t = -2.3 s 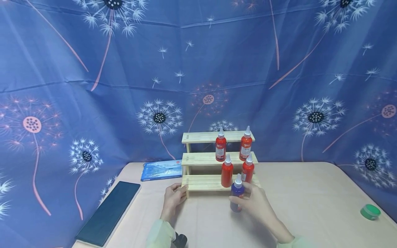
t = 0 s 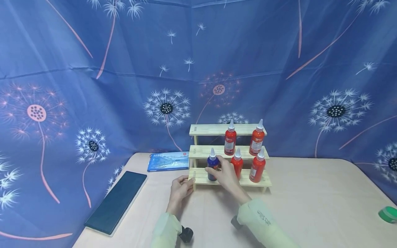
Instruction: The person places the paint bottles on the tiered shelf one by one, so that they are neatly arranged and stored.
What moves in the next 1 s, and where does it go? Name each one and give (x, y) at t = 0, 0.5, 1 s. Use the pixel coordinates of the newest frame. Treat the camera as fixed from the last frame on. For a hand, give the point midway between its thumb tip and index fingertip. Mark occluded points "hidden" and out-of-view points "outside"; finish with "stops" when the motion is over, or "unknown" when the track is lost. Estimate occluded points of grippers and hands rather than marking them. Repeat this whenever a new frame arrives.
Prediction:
right hand: (212, 165) (214, 164) (222, 173)

